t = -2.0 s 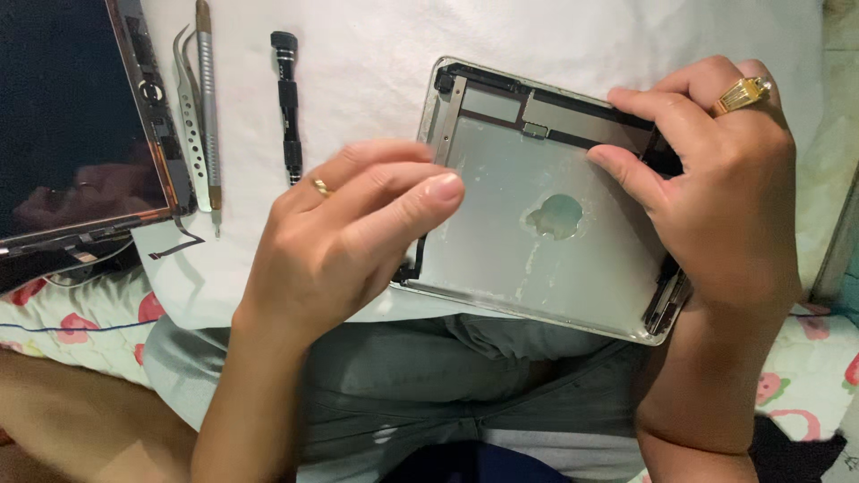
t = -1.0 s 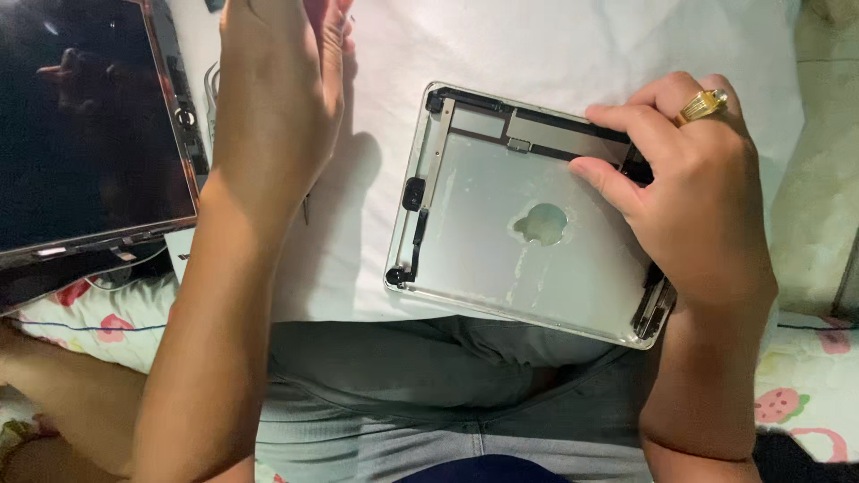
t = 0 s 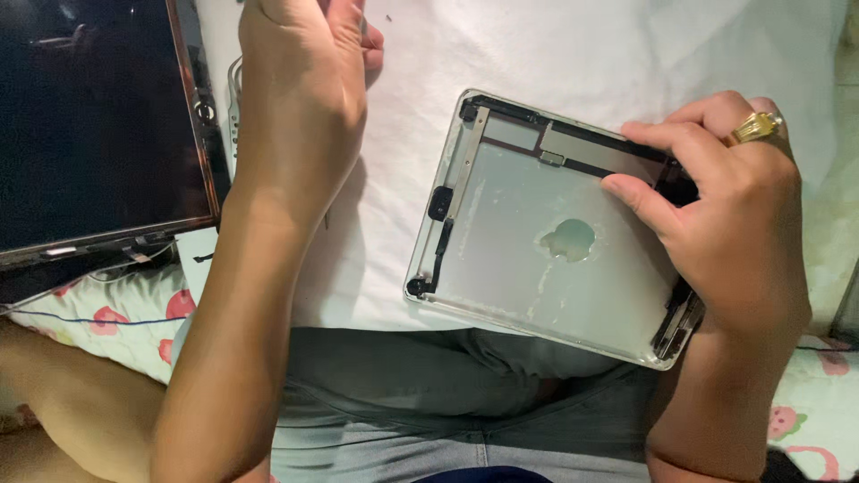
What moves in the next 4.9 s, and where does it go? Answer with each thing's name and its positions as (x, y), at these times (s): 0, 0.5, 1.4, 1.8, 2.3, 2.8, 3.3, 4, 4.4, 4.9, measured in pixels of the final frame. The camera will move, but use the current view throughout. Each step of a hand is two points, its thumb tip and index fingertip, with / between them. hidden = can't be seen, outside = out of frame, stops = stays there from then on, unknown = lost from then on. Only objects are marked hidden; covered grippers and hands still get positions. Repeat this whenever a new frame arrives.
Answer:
gold screwdriver: (364, 90) (426, 120) hidden hidden hidden (414, 115) (436, 95) (467, 69) (471, 74) (505, 86)
left hand: outside/(347, 4) (449, 142)/(394, 72) (489, 149)/(503, 124) (473, 149)/(489, 109) (467, 152)/(489, 109) (439, 126)/(379, 47) outside/(338, 7) (476, 91)/(464, 9) (471, 96)/(475, 18) (492, 89)/(531, 23)

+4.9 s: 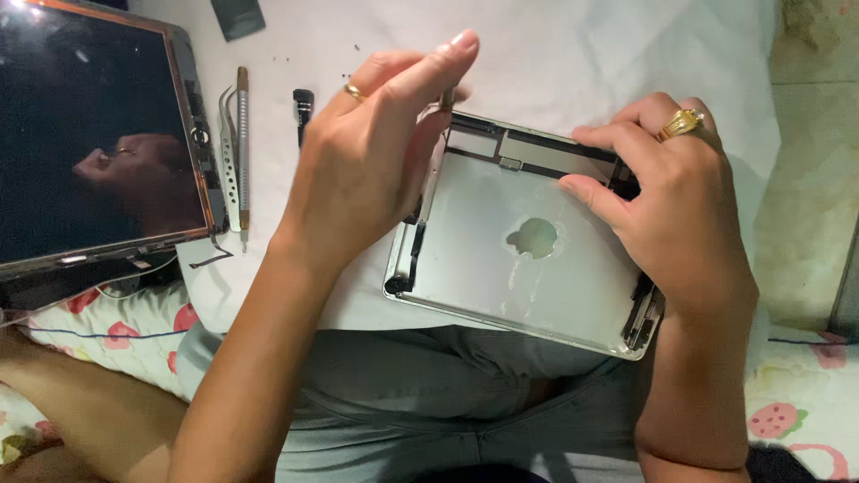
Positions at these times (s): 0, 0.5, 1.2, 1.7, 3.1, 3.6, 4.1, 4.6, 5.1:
gold screwdriver: (448, 98) (437, 103) (298, 39) (269, 23) (146, 134) (114, 139) (111, 141) (105, 142) (111, 138)
thin metal bracket strip: (434, 174) (434, 174) (434, 174) (434, 174) hidden hidden hidden (333, 17) (320, 20)
left hand: (442, 101)/(459, 44) (435, 110)/(436, 51) (337, 52)/(306, 19) (285, 28)/(277, 16) (173, 122)/(145, 107) (132, 124)/(113, 110) (124, 130)/(114, 119) (121, 134)/(112, 115) (121, 128)/(117, 111)
right hand: (565, 178)/(582, 136) (566, 180)/(584, 136) (564, 178)/(581, 136) (567, 177)/(582, 133) (422, 142)/(476, 171) (455, 69)/(468, 81) unknown

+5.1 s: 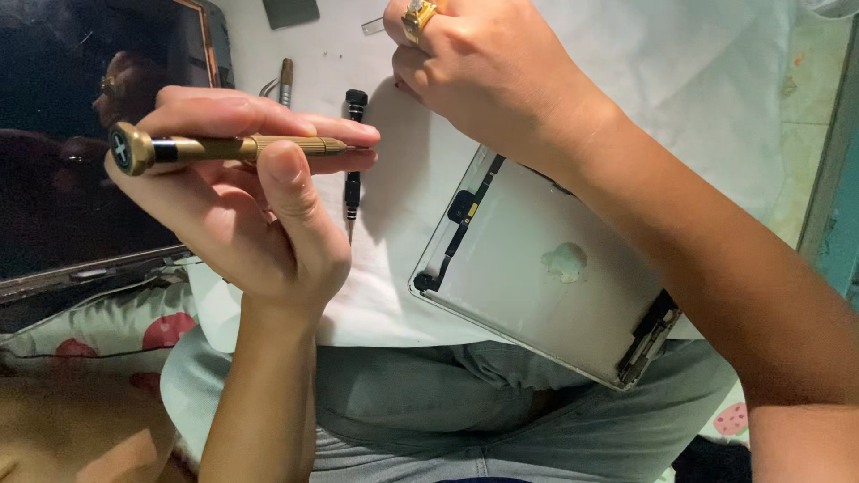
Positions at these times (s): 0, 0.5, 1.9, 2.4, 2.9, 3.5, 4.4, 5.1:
gold screwdriver: (239, 148) (258, 148) (256, 148) (261, 145) (286, 129) (391, 135) (381, 133) (379, 136)
thin metal bracket strip: (378, 24) (371, 28) (374, 28) (383, 25) (399, 19) hidden hidden hidden
left hand: (280, 140)/(228, 114) (300, 135)/(242, 122) (297, 139)/(244, 113) (299, 139)/(252, 113) (328, 127)/(287, 111) (422, 143)/(396, 123) (413, 140)/(384, 117) (411, 143)/(383, 121)
right hand: (437, 35)/(465, 94) (391, 53)/(427, 83) (428, 36)/(439, 64) unknown

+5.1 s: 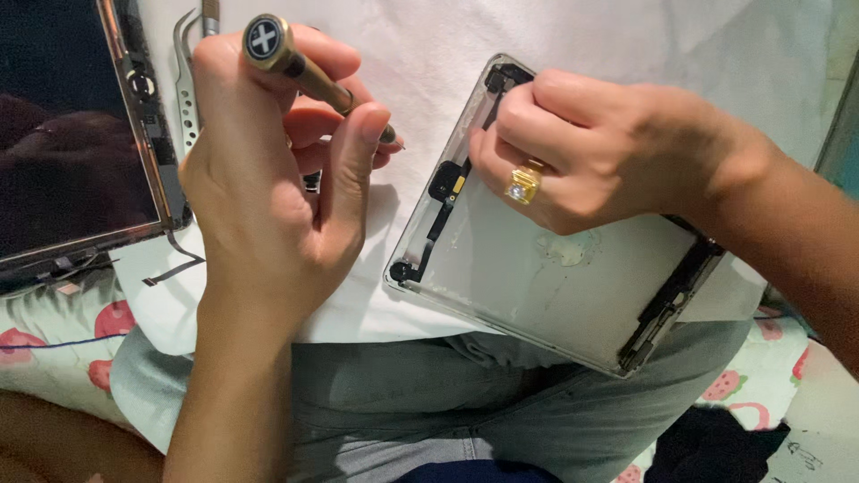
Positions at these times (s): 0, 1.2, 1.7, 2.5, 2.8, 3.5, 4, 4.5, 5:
gold screwdriver: (325, 89) (327, 84) (333, 87) (337, 81) (332, 83) (340, 80) stops
left hand: (370, 98)/(329, 66) (370, 95)/(340, 59) (377, 97)/(339, 61) (380, 94)/(344, 62) (373, 100)/(342, 62) (381, 100)/(356, 63) (381, 97)/(357, 66) (385, 97)/(358, 64) (383, 101)/(347, 63)
right hand: (484, 126)/(503, 131) (472, 160)/(479, 157) (482, 163)/(471, 165) (450, 204)/(475, 152) (456, 192)/(475, 157) (456, 183)/(471, 155) (492, 123)/(488, 137) (496, 117)/(496, 150) (457, 170)/(445, 209)

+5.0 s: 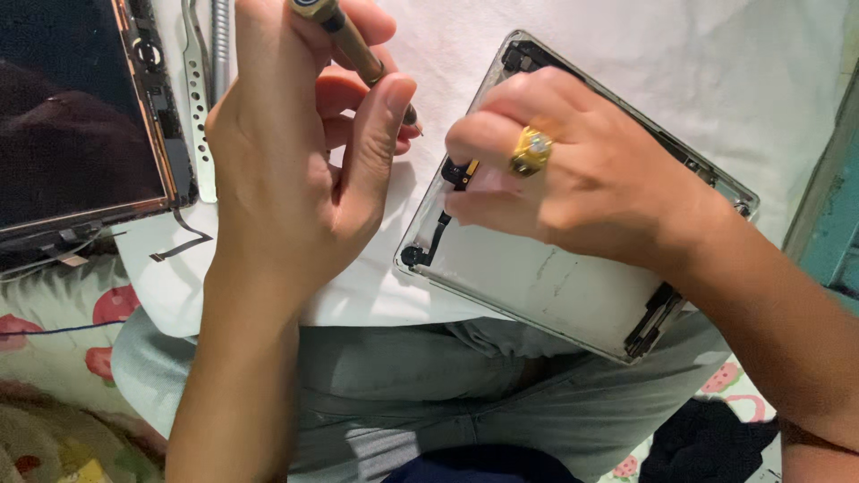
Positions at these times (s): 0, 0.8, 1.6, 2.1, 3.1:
gold screwdriver: (357, 54) (365, 60) (359, 57) (366, 58) (417, 196)
left hand: (401, 74)/(364, 34) (396, 71)/(371, 38) (391, 74)/(367, 35) (395, 71)/(374, 35) (409, 227)/(417, 193)
right hand: (468, 154)/(455, 193) (439, 211)/(448, 208) (430, 267)/(447, 239) (461, 222)/(468, 222) (440, 208)/(448, 201)

